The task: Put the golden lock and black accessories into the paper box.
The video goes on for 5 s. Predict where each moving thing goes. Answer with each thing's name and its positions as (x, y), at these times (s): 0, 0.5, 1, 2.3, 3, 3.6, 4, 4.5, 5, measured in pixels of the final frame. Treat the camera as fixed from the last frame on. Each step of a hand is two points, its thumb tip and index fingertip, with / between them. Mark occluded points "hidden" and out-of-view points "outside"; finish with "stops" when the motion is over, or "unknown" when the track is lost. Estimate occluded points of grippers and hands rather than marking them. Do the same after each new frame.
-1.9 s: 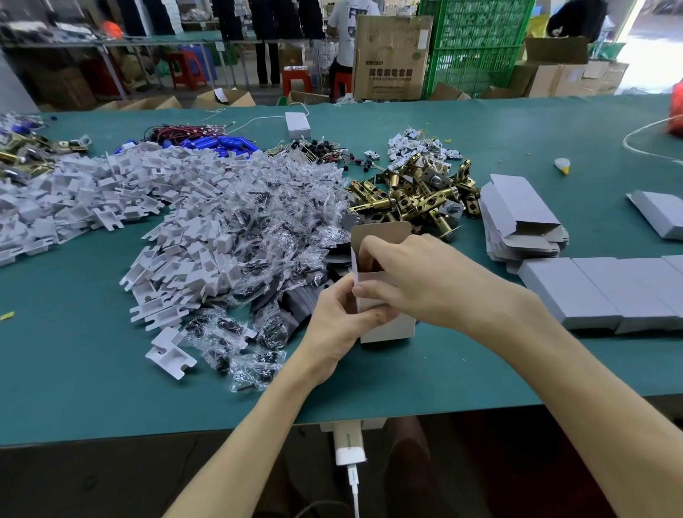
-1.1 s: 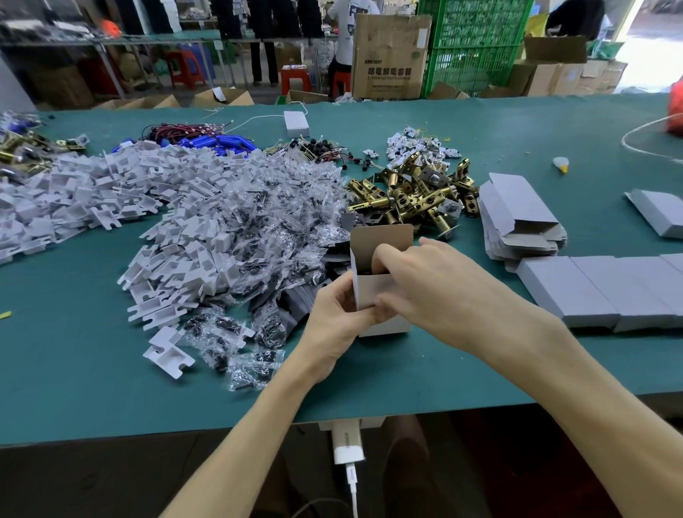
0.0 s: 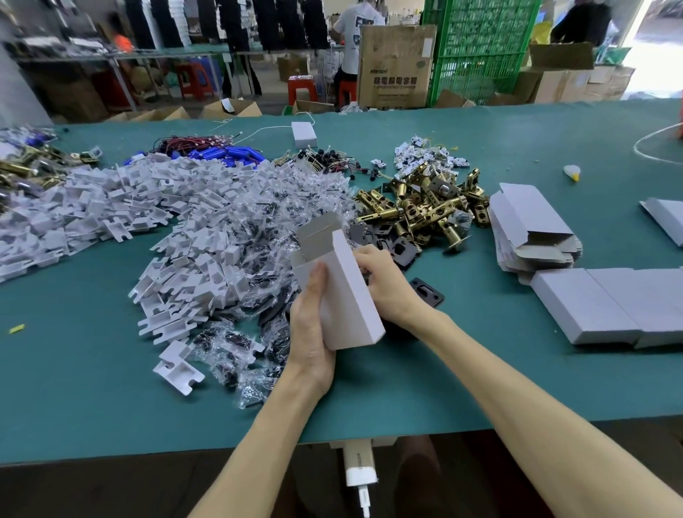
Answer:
white paper box with accessories: (341, 290) (360, 302) (373, 313) stops
small clear accessory bag: hidden hidden hidden (396, 227) (375, 278) hidden hidden hidden hidden
left hand: (324, 263)/(347, 262) (360, 273)/(368, 277) (381, 288)/(382, 292) (385, 284)/(380, 285) (385, 284)/(378, 282) (344, 267)/(377, 276) (342, 268)/(361, 266) (346, 274)/(342, 257) (349, 268)/(351, 268)
right hand: (337, 283)/(331, 273) (350, 265)/(356, 275) (369, 266)/(370, 256) (410, 221)/(405, 217) (385, 278)/(400, 285) (376, 290)/(372, 274) (409, 275)/(412, 270) (393, 290)/(400, 259) (389, 292)/(392, 272)

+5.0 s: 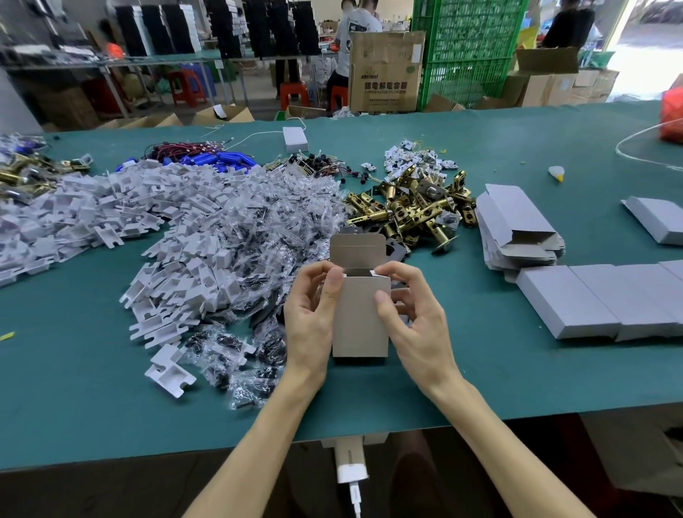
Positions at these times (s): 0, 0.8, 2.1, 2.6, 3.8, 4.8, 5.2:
left hand: (337, 269)/(339, 268) (344, 236)/(347, 247) (348, 271)/(358, 267) (350, 276)/(357, 271) (349, 278)/(358, 271) (361, 290)/(358, 275) (361, 290)/(359, 274)
right hand: (377, 291)/(378, 272) (375, 288)/(377, 268) (388, 279)/(385, 265) (388, 272)/(377, 268) (388, 276)/(371, 267) (380, 288)/(374, 271) (380, 285)/(374, 269)

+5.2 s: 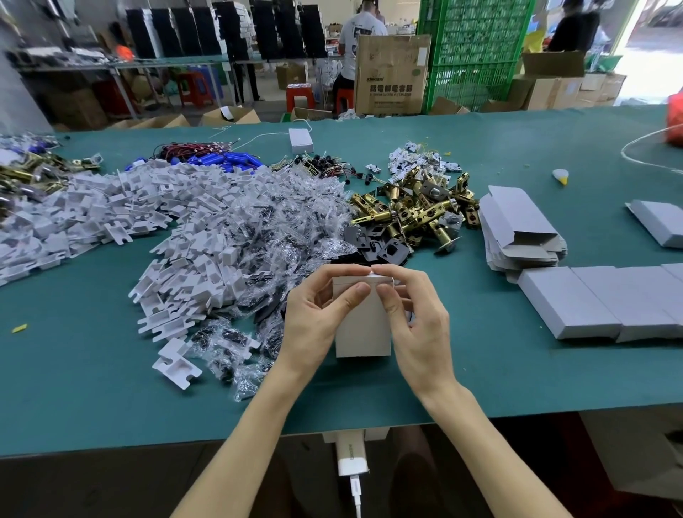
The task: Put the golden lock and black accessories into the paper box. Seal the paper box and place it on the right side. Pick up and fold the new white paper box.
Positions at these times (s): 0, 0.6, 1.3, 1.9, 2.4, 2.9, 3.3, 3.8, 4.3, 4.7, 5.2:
white paper box with accessories: (363, 316) (366, 317) (365, 314) (421, 305) (449, 298) (486, 302) (528, 296) (567, 297) stops
sealed white paper box: (568, 302) (568, 302) (568, 302) (568, 302) (568, 302) (568, 302) (568, 302) (614, 300) (621, 299) stops
sealed white paper box: (622, 302) (622, 302) (622, 302) (622, 302) (622, 302) (622, 302) (622, 302) (665, 298) stops
sealed white paper box: (661, 293) (661, 293) (661, 293) (661, 293) (661, 293) (661, 293) (661, 293) outside outside stops
sealed white paper box: (676, 271) (676, 271) (676, 271) (676, 271) (676, 271) (676, 271) (676, 271) outside outside stops
left hand: (363, 287)/(363, 271) (362, 289)/(364, 274) (338, 281)/(345, 272) (350, 276)/(363, 268) (370, 297)/(384, 283) (368, 303)/(383, 288) (375, 310)/(391, 296) (377, 312)/(393, 301) (381, 315)/(396, 305) stops
right hand: (382, 283)/(377, 267) (382, 285)/(374, 273) (361, 335)/(366, 308) (403, 311)/(409, 273) (427, 310)/(440, 279) (414, 291)/(428, 261) (447, 283)/(464, 261) (481, 286)/(497, 261) (503, 231)/(515, 209) (530, 257)/(525, 230) (538, 244)/(530, 224)

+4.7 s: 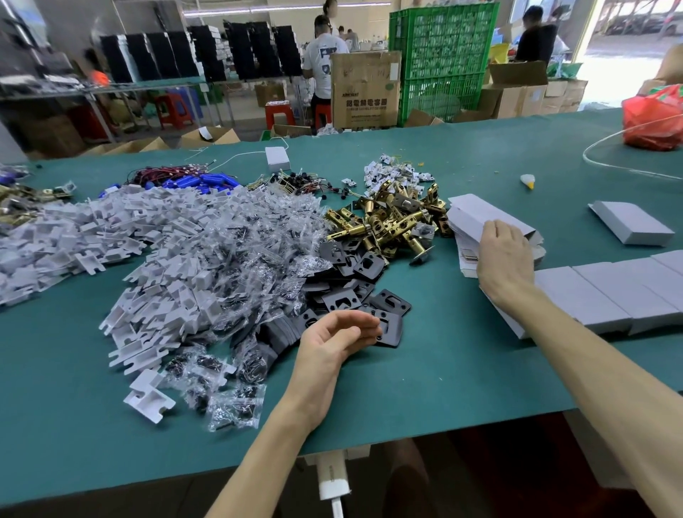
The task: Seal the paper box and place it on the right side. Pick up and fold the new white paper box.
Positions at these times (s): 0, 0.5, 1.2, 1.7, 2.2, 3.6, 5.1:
white paper box blank: (482, 217) (480, 217) (374, 289) (341, 324) (358, 317) (363, 323) (359, 362)
left hand: (356, 330)/(370, 320) (357, 331)/(370, 322) (347, 314)/(352, 301) (332, 304)/(346, 306) (350, 280)/(362, 279) (339, 298)/(352, 300) (340, 304)/(344, 306)
right hand: (500, 263)/(493, 237) (505, 249)/(496, 231) (405, 324)/(398, 292) (349, 337)/(360, 304) (352, 323)/(364, 287) (378, 309)/(382, 282) (383, 314)/(375, 308)

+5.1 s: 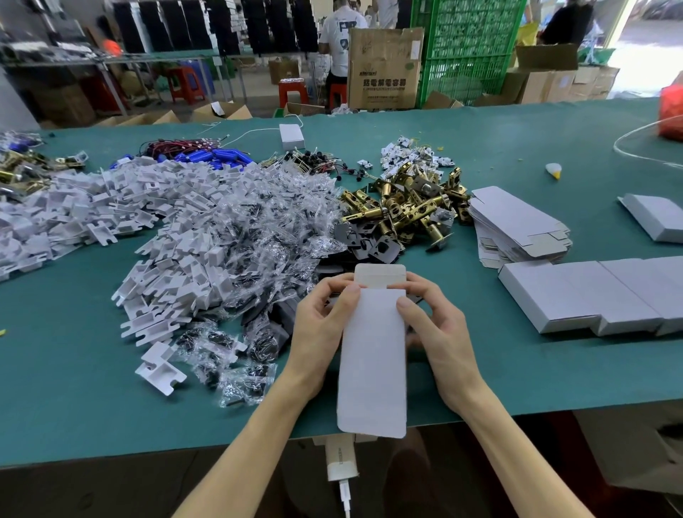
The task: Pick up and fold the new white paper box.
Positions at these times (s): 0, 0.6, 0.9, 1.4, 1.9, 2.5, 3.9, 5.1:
white paper box blank: (375, 347) (377, 360) (387, 373) (385, 380) (390, 382) (380, 387) (389, 377) (390, 385)
left hand: (355, 287)/(360, 289) (361, 289)/(364, 284) (366, 295)/(375, 297) (365, 295)/(376, 301) (369, 300)/(376, 307) (369, 310)/(373, 308) (365, 301)/(361, 305) (372, 303)/(367, 310)
right hand: (401, 300)/(392, 293) (395, 300)/(389, 285) (401, 293)/(391, 304) (400, 297)/(384, 304) (397, 300)/(383, 310) (397, 313)/(387, 311) (383, 317)/(379, 296) (375, 319)/(388, 313)

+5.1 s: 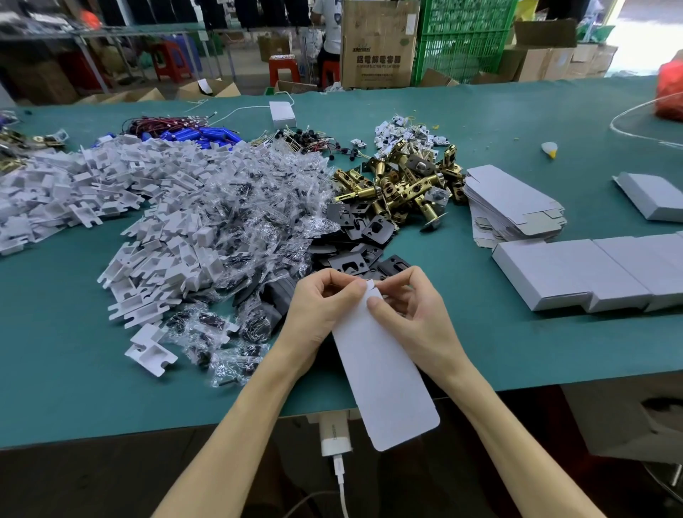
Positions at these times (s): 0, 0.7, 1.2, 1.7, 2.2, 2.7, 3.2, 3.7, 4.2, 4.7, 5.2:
white paper box blank: (383, 363) (387, 351) (378, 352) (387, 352) (388, 348) (391, 348) (386, 347) (387, 342) (392, 273) (350, 264) (346, 270)
left hand: (365, 282)/(360, 290) (361, 280)/(371, 273) (353, 281)/(360, 278) (357, 280)/(366, 276) (353, 270)/(370, 271) (356, 270)/(369, 271) (365, 278)/(370, 276) (360, 273)/(374, 274) (374, 296)/(370, 263) (351, 267)/(346, 257) (332, 260)/(340, 264)
right hand: (368, 298)/(381, 292) (388, 287)/(387, 265) (382, 288)/(375, 276) (391, 285)/(384, 277) (394, 283)/(385, 273) (399, 283)/(385, 273) (395, 281)/(389, 273) (397, 279)/(393, 277) (420, 259)/(387, 264) (382, 278)/(371, 284) (374, 283)/(371, 281)

